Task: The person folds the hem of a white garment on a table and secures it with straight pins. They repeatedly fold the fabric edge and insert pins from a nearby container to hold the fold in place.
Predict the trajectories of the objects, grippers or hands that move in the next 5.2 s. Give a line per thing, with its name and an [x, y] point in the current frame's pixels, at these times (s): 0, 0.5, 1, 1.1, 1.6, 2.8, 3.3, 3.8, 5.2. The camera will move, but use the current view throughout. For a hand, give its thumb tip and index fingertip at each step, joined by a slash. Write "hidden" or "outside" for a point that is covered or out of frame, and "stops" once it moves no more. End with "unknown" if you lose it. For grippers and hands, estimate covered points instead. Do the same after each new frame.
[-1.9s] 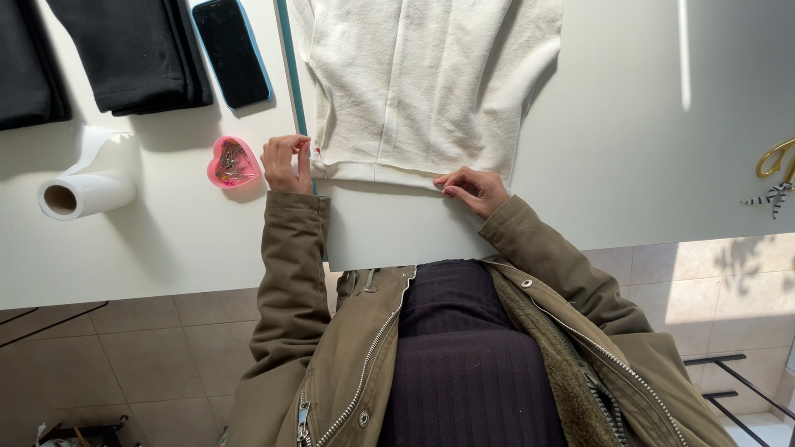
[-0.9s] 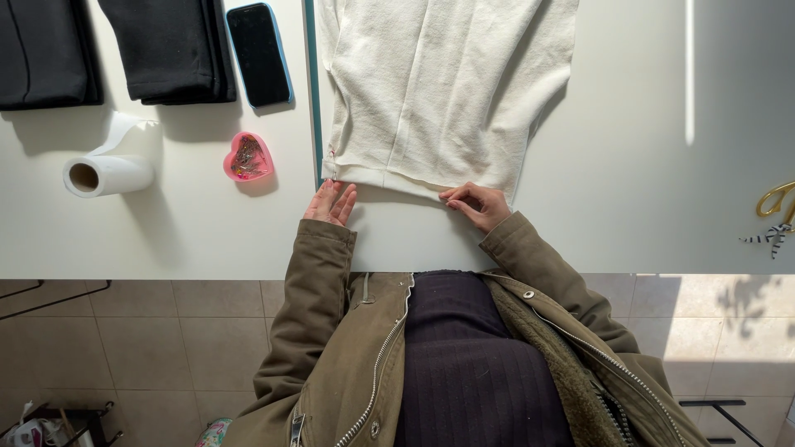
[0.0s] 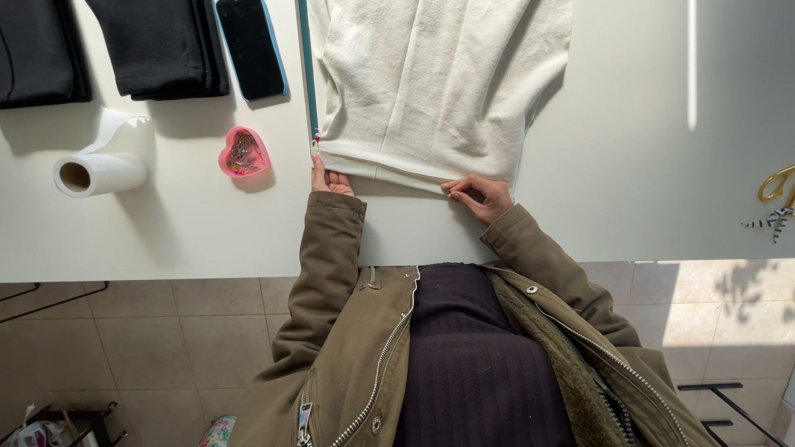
white garment: [430, 89] [434, 93] [418, 104] [415, 104] [427, 93] [432, 99] [432, 99] [436, 98] [447, 101]
green-headed straight pin: hidden hidden hidden hidden hidden [452, 183] [443, 176] [443, 168] [443, 197]
left hand: [312, 158]/[320, 152] [348, 161]/[347, 154] [314, 158]/[329, 152] [316, 158]/[328, 153] [392, 167]/[393, 161] [420, 173]/[418, 173] [426, 180]/[422, 175] [424, 176]/[424, 176] [437, 180]/[436, 186]
right hand: [454, 197]/[452, 193] [456, 195]/[454, 191] [494, 208]/[499, 206] [493, 207]/[499, 205] [426, 180]/[435, 176] [446, 181]/[442, 178] [445, 170]/[451, 163] [442, 169]/[445, 164] [445, 204]/[446, 198]

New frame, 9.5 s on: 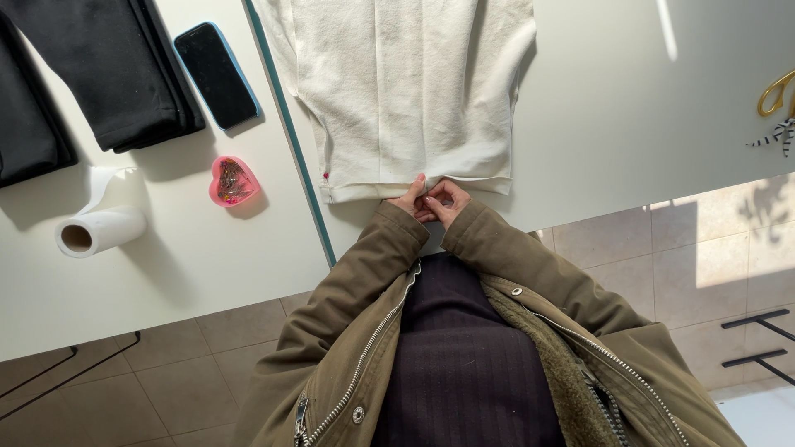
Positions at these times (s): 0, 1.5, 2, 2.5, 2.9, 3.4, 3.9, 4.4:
white garment: [411, 97] [410, 97] [411, 99] [408, 104] [411, 106] [407, 102] [412, 95] [417, 71]
green-headed straight pin: [425, 191] [426, 191] [424, 191] [421, 198] [424, 195] [421, 190] [432, 193] [442, 189]
left hand: [421, 178]/[426, 189] [420, 179]/[425, 190] [418, 181]/[426, 182] [415, 180]/[419, 184] [418, 183]/[423, 187] [412, 177]/[412, 176] [339, 183]/[345, 174] [322, 178]/[338, 166]
right hand: [428, 200]/[428, 198] [426, 199]/[426, 196] [426, 199]/[426, 197] [427, 204]/[426, 199] [426, 203]/[426, 202] [436, 203]/[429, 203] [504, 169]/[489, 170] [537, 156]/[518, 154]

